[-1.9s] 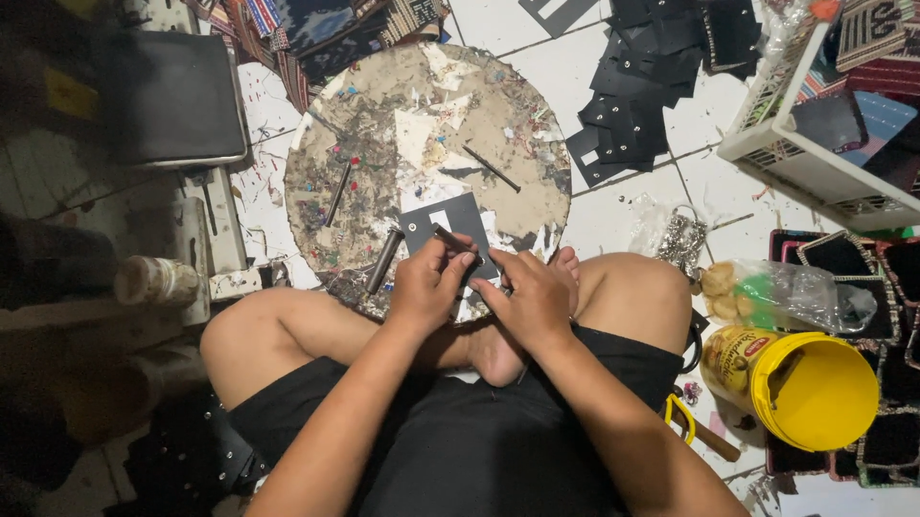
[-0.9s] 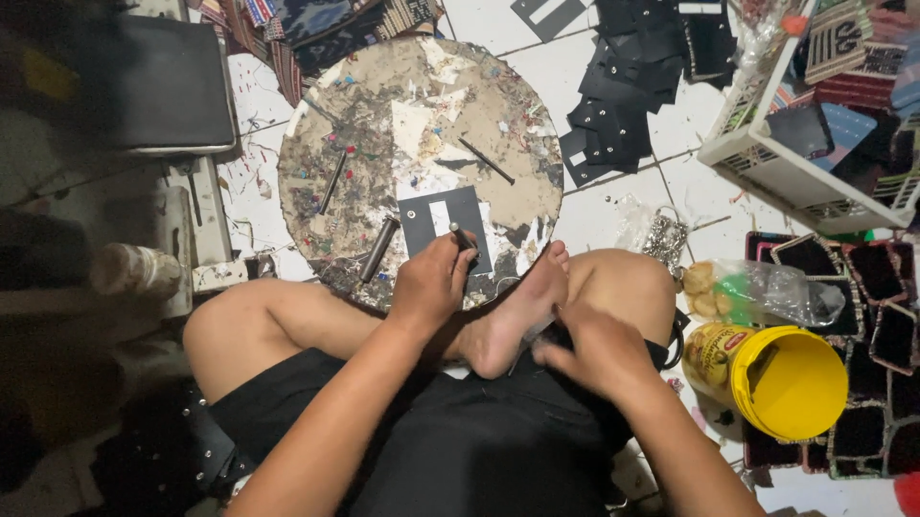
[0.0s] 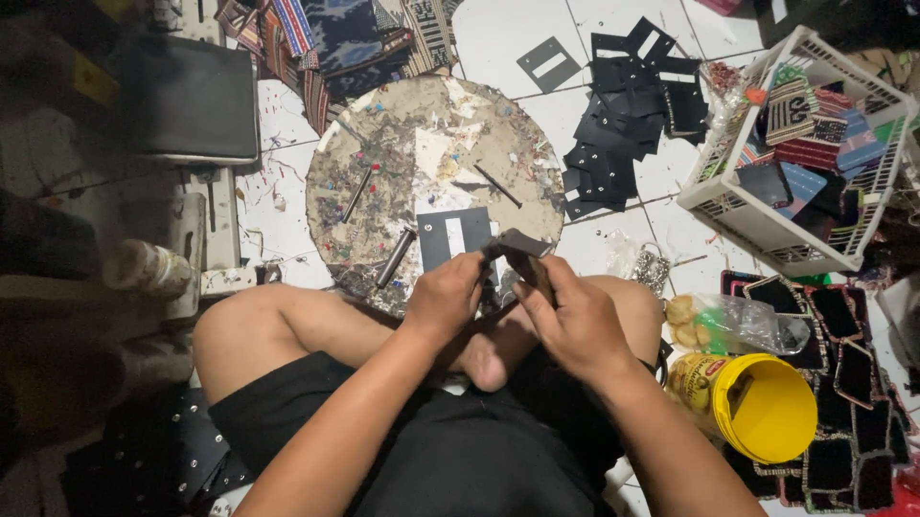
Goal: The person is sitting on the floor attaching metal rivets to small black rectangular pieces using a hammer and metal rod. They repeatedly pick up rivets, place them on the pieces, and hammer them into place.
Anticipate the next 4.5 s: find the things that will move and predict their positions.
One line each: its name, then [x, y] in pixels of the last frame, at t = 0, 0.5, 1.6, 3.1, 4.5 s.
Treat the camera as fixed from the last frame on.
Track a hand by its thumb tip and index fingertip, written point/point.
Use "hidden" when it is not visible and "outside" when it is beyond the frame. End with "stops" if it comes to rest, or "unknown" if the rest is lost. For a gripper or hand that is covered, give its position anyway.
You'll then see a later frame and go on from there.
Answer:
metal punch rod: [484, 263] [422, 201] [379, 220] stops
thin dark metal rod: [497, 185] [497, 185] [518, 242] [453, 243] [454, 248]
hammer with wooden handle: [529, 267] [565, 361] [550, 358] hidden hidden
left hand: [483, 274]/[481, 269] [437, 229]/[434, 227] [492, 319]/[484, 281] [460, 249]/[462, 246] [456, 252]/[459, 250]
right hand: [521, 292]/[529, 265] [557, 374]/[562, 362] [526, 249]/[529, 237] [473, 315]/[483, 277] [473, 315]/[482, 277]

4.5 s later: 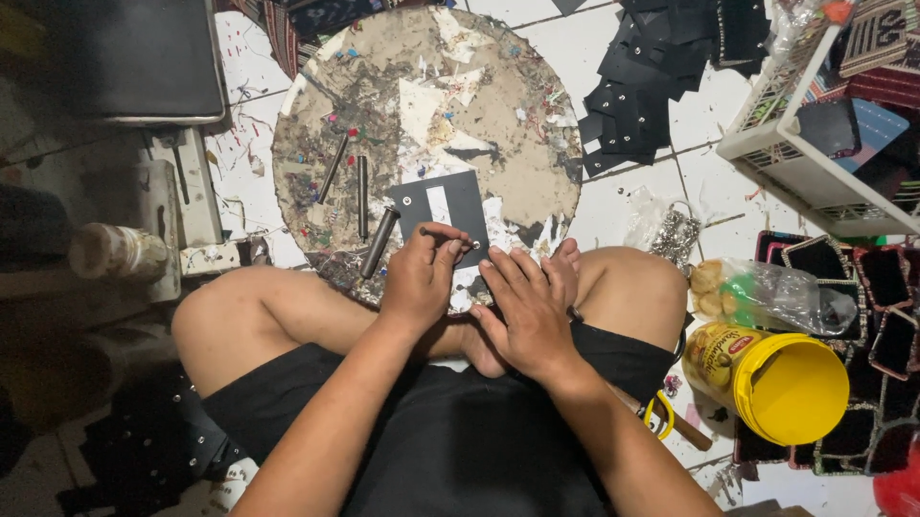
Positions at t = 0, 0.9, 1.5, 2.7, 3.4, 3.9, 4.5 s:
thin dark metal rod: [447, 236] [445, 235] [445, 235] [453, 242] [468, 250] hidden hidden
hammer with wooden handle: hidden hidden hidden hidden [558, 342] [533, 276] [554, 290]
left hand: [450, 240]/[454, 236] [457, 237]/[454, 238] [460, 237]/[456, 237] [467, 244]/[461, 243] [477, 250]/[468, 248] [468, 258]/[467, 250] [467, 244]/[457, 249]
right hand: [472, 307]/[481, 265] [471, 308]/[481, 266] [471, 308]/[482, 264] [471, 307]/[481, 266] [561, 375]/[570, 352] [535, 301]/[543, 249] [537, 308]/[558, 262]

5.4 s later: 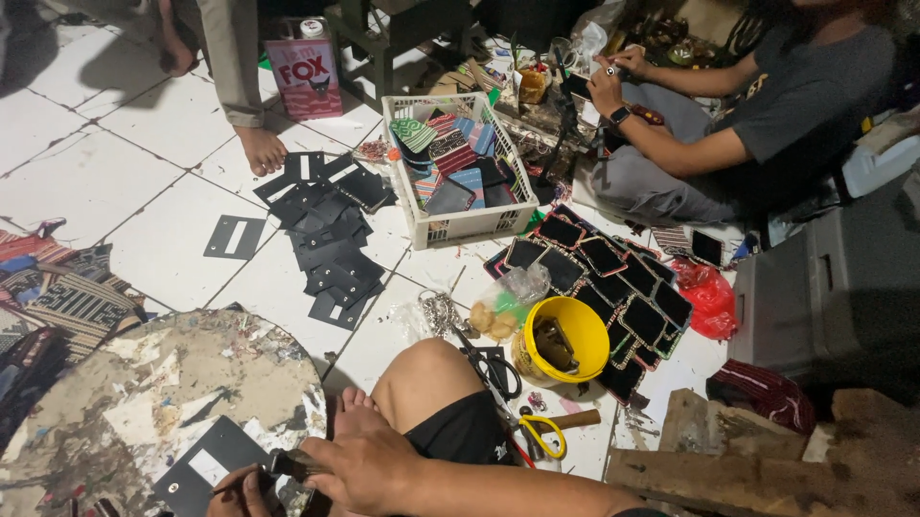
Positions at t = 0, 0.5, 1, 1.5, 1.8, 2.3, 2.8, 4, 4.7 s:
thin dark metal rod: hidden hidden [181, 502] [211, 484] [212, 486] [218, 484] stops
left hand: [250, 467]/[259, 469] [232, 489]/[234, 475] [203, 497]/[196, 483] [223, 484]/[227, 474] [224, 481]/[229, 471] [231, 480]/[236, 473] stops
right hand: [313, 484]/[305, 442] [314, 484]/[294, 447] [308, 482]/[296, 449] [308, 480]/[292, 445] [296, 484]/[283, 449] [296, 484]/[282, 449] [300, 484]/[283, 448] [288, 488]/[271, 450] [304, 485]/[288, 447]

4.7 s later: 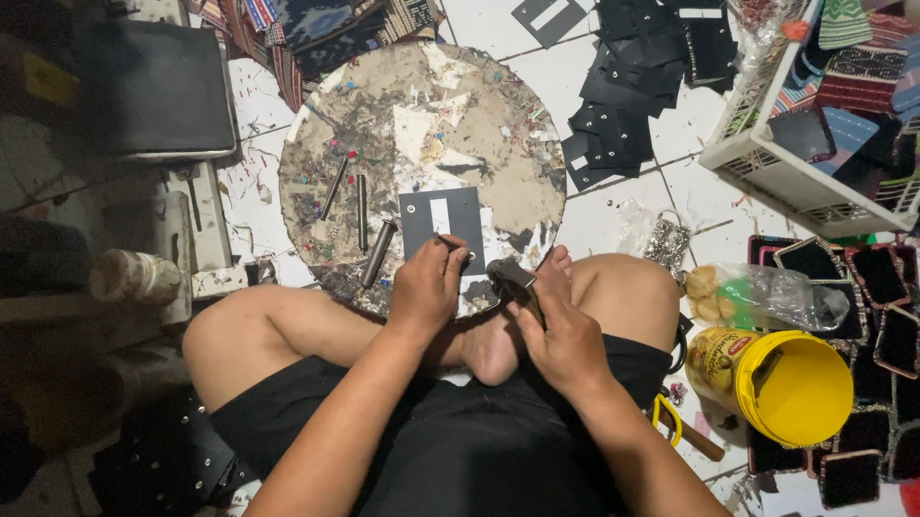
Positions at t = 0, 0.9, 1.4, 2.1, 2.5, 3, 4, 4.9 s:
thin dark metal rod: [448, 244] [469, 255] [470, 253] [448, 247] [448, 246] [450, 247] [470, 258] [453, 247]
hammer with wooden handle: [519, 287] [539, 266] [512, 265] [527, 285] [524, 286] [523, 286] [520, 273] [524, 282]
right hand: [513, 309]/[524, 270] [532, 293]/[540, 268] [512, 291]/[521, 255] [524, 309]/[531, 277] [521, 305]/[531, 274] [519, 302]/[529, 270] stops

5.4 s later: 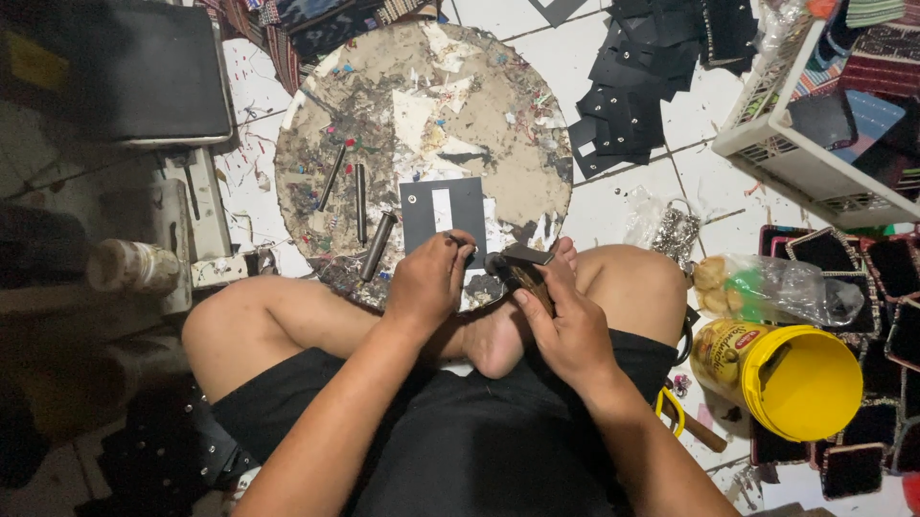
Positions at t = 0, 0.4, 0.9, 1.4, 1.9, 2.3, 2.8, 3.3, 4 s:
black rectangular piece with slot: [441, 215] [441, 215] [441, 215] [441, 215] [441, 215] [441, 215] [476, 224] [495, 290] [489, 353]
thin dark metal rod: [456, 241] [455, 240] [470, 252] [469, 248] [417, 203] [430, 183] [425, 190] [419, 198] [419, 198]
hammer with wooden handle: [525, 277] [523, 277] [530, 264] [512, 262] [562, 352] [553, 342] [564, 364] [579, 397] hidden
left hand: [468, 248]/[470, 248] [466, 249]/[469, 248] [474, 254]/[473, 249] [468, 262]/[465, 261] [431, 233]/[439, 227] [441, 199]/[429, 166] [464, 211]/[463, 202] [466, 260]/[464, 267] [454, 317]/[454, 320]
right hand: [517, 292]/[527, 263] [518, 292]/[527, 264] [527, 289]/[537, 257] [512, 295]/[517, 262] [564, 369]/[569, 350] [543, 344]/[548, 316] [542, 307]/[559, 265] [551, 286]/[546, 270] [557, 347]/[544, 335]

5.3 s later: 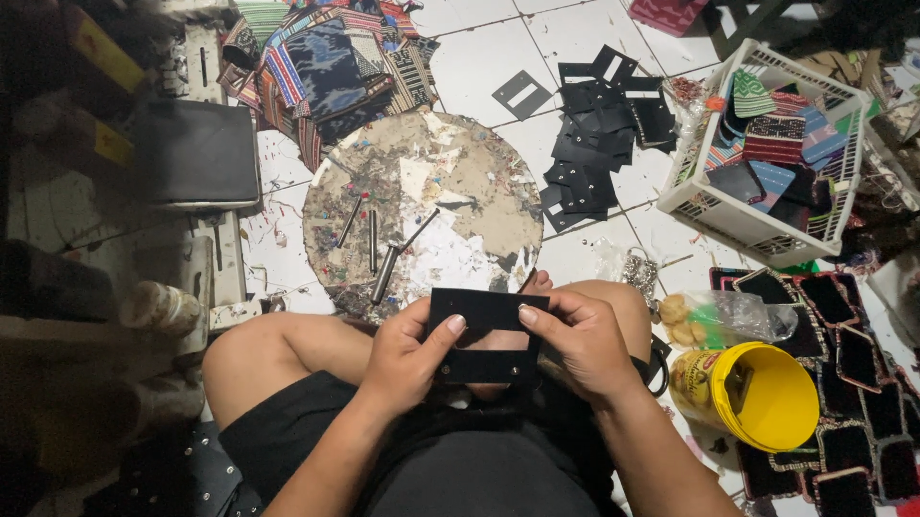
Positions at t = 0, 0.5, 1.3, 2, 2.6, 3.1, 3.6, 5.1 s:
black rectangular piece with slot: [486, 337] [484, 347] [472, 339] [474, 345] [510, 323] [457, 269] [453, 274] [431, 274]
left hand: [460, 311]/[463, 319] [451, 318]/[458, 330] [441, 306]/[447, 317] [447, 307]/[452, 318] [419, 295]/[410, 281] [390, 284]/[373, 269] [397, 288]/[370, 265] [381, 286]/[361, 276]
right hand: [519, 313]/[520, 309] [508, 330]/[510, 330] [518, 320]/[508, 320] [518, 315]/[506, 320] [533, 303]/[535, 307] [490, 290]/[489, 285] [484, 302]/[494, 280] [498, 301]/[499, 284]

